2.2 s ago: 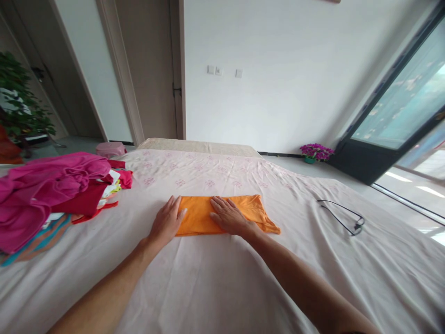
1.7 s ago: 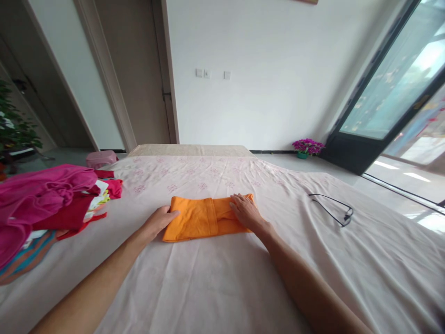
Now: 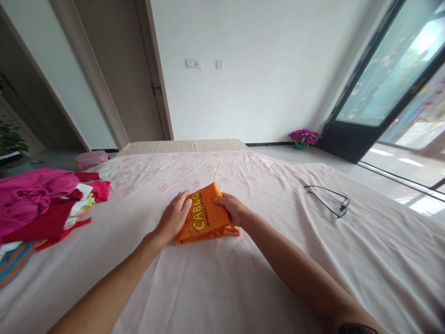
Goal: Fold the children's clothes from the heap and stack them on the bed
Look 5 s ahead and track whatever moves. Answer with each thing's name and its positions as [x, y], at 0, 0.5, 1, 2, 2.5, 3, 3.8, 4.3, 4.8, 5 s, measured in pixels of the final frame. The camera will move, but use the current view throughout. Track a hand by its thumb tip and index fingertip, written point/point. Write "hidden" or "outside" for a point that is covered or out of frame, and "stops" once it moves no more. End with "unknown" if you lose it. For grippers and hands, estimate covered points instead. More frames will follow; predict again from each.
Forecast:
orange shirt with yellow lettering: [206, 215] [208, 216] [206, 217] [178, 214] stops
left hand: [189, 200]/[190, 191] [211, 214]/[207, 200] [182, 204]/[176, 194] [187, 236]/[193, 221] [190, 230]/[194, 222] [180, 216]/[183, 213] [178, 214]/[181, 212] [183, 221]/[186, 219] [182, 227]/[190, 223] [183, 228]/[193, 223]
right hand: [213, 202]/[208, 196] [216, 201]/[214, 187] [221, 202]/[224, 190] [210, 225]/[211, 223] [207, 234]/[207, 224] [210, 230]/[201, 220] [210, 226]/[197, 223] [207, 219]/[204, 221] [208, 219]/[206, 223] [215, 220]/[208, 223]

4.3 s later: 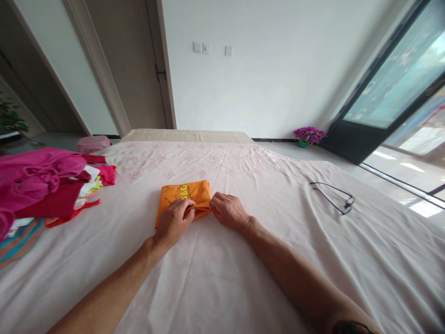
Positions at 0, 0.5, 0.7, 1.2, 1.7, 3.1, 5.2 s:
left hand: [193, 209]/[195, 206] [191, 214]/[199, 211] [192, 215]/[202, 211] [185, 200]/[189, 199] [188, 208]/[186, 195] [143, 213]/[140, 200] [142, 212]/[142, 201]
right hand: [215, 208]/[212, 209] [216, 208]/[214, 211] [223, 210]/[216, 212] [218, 212]/[212, 216] [190, 194]/[191, 182] [198, 197]/[201, 187] [205, 190]/[208, 191]

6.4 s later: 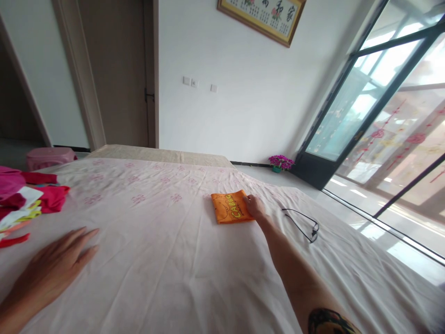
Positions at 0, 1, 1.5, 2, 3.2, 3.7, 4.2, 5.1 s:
pink T-shirt with white and green print: [10, 182] [10, 182] [10, 182] [10, 182] [10, 182] [10, 182] [10, 182] outside
left hand: [88, 248]/[93, 231] [89, 248]/[93, 232] [91, 245]/[95, 230] [87, 245]/[95, 230] [79, 249]/[91, 235] [79, 249]/[92, 235] [79, 249]/[92, 235] outside
right hand: [245, 197]/[246, 203] [235, 203]/[235, 199] [224, 199]/[226, 192] [220, 202]/[221, 196] [195, 218]/[196, 210] stops

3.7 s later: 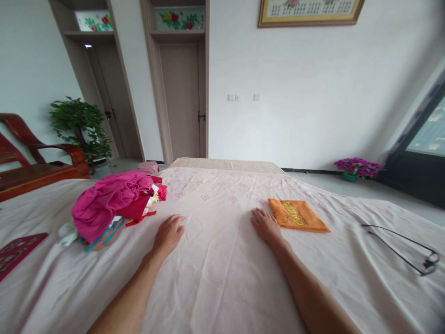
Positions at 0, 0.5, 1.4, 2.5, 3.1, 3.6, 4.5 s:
pink T-shirt with white and green print: [108, 199] [108, 199] [113, 194] [194, 227] stops
left hand: [181, 226]/[185, 218] [181, 226]/[185, 218] [126, 190]/[120, 188] [181, 220]/[180, 218] [181, 220]/[179, 217] [181, 219]/[179, 218] [189, 204]/[188, 206]

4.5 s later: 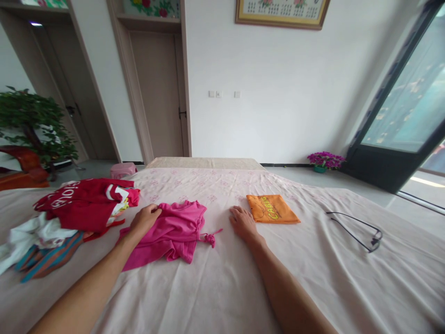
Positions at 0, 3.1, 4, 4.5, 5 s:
pink T-shirt with white and green print: [169, 234] [187, 232] [193, 226] [192, 214] [194, 211]
left hand: [162, 208]/[161, 210] [180, 198]/[182, 201] [170, 213]/[175, 209] [138, 202]/[143, 194] unknown
right hand: [232, 217]/[230, 211] [191, 200]/[188, 200] [229, 182]/[225, 183] [267, 161]/[265, 165] [239, 163]/[240, 161]

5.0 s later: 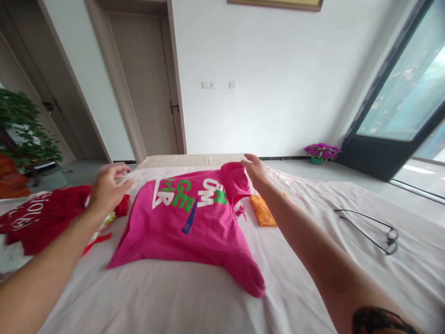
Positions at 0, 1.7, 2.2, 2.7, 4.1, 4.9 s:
pink T-shirt with white and green print: [191, 218] [187, 175] [190, 216] [186, 228] stops
right hand: [241, 161]/[241, 157] [261, 181]/[250, 174] [265, 240]/[254, 241] [245, 210]/[241, 205] [225, 210]/[225, 200] [224, 211]/[224, 200]

